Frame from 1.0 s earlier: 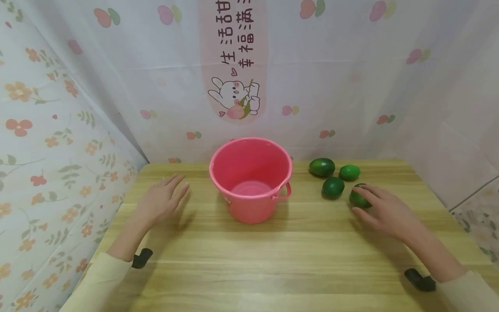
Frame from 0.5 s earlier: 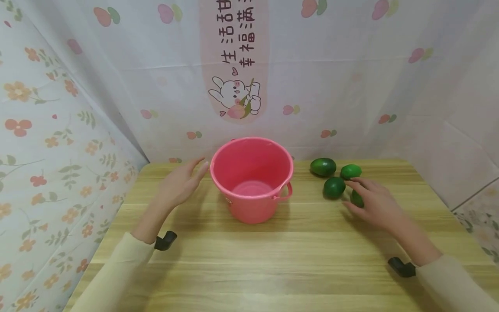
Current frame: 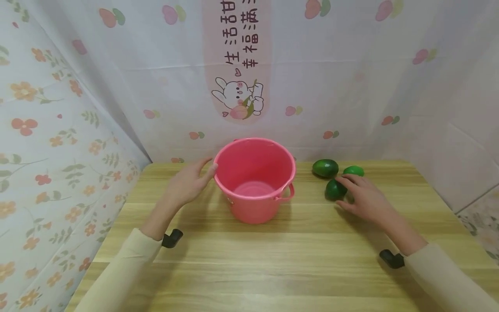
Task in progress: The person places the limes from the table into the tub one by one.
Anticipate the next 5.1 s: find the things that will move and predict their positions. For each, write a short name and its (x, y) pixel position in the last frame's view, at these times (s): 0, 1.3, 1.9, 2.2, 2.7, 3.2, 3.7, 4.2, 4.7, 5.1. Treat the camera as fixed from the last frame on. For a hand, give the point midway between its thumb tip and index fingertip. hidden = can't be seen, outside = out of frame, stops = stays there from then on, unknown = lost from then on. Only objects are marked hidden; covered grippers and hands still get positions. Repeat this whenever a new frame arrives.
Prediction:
dark green lime: (335, 189) (334, 189) (334, 191) (335, 190) (335, 186) (335, 178) (334, 174) (332, 172) (329, 168) (327, 165)
right hand: (340, 192) (336, 189) (336, 192) (338, 192) (337, 189) (340, 181) (338, 177) (336, 175) (333, 172) (331, 170)

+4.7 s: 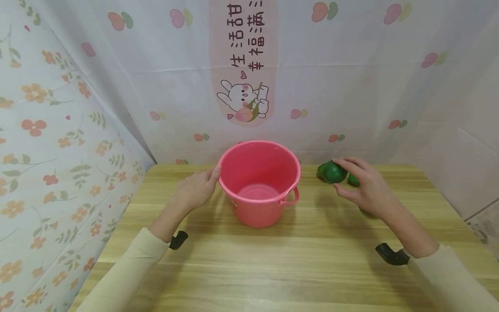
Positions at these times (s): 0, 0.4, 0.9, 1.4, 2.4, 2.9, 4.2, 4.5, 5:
dark green lime: (334, 172) (333, 169) (328, 166) (322, 165) (307, 159) (297, 158) (275, 193) stops
right hand: (339, 175) (336, 173) (333, 171) (327, 170) (310, 164) (300, 163) (295, 164) (307, 162) (318, 164)

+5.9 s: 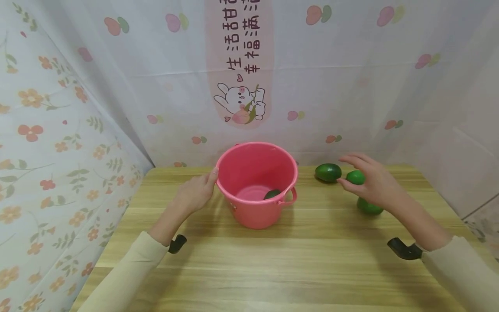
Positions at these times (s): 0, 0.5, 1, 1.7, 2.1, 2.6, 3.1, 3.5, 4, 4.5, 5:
large green lime: (370, 205) (370, 205) (370, 205) (370, 205) (368, 202) (367, 201) (368, 196) (365, 193) (359, 190) (351, 186) (346, 183)
right hand: (343, 173) (354, 181) (363, 189) (368, 199) (366, 201) (366, 201) (367, 198) (365, 194) (358, 190) (351, 188) (347, 185)

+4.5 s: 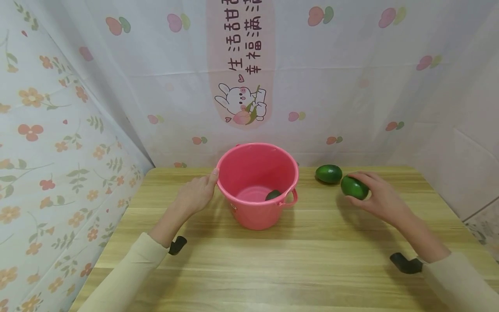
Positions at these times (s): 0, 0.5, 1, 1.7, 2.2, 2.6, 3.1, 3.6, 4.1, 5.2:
large green lime: (355, 187) (350, 185) (346, 181) (339, 177) (336, 174) (332, 171) (328, 165) (322, 160) (308, 155) (277, 159)
right hand: (352, 189) (347, 186) (342, 183) (336, 179) (332, 175) (329, 173) (325, 168) (319, 164) (306, 160) (272, 165)

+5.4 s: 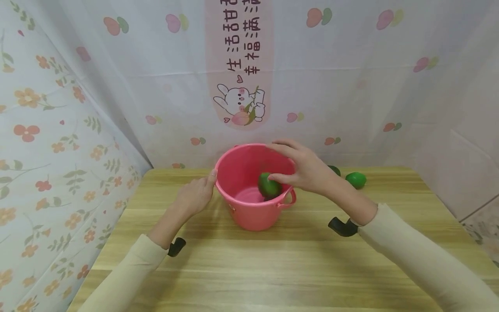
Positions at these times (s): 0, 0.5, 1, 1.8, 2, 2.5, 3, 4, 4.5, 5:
right hand: (271, 164) (287, 164) (304, 163) (317, 165) (318, 166) (322, 167) (324, 167) (325, 175) stops

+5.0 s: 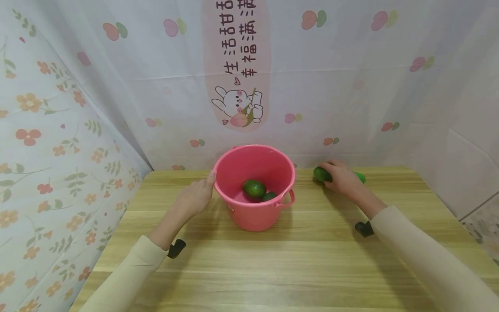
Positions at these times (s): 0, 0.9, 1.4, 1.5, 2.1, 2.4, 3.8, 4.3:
large green lime: (324, 174) (325, 177) (327, 177) (326, 177) (325, 176) (324, 173) (317, 160) (309, 157)
right hand: (325, 174) (327, 177) (327, 178) (327, 178) (325, 176) (325, 174) (318, 162) (311, 159)

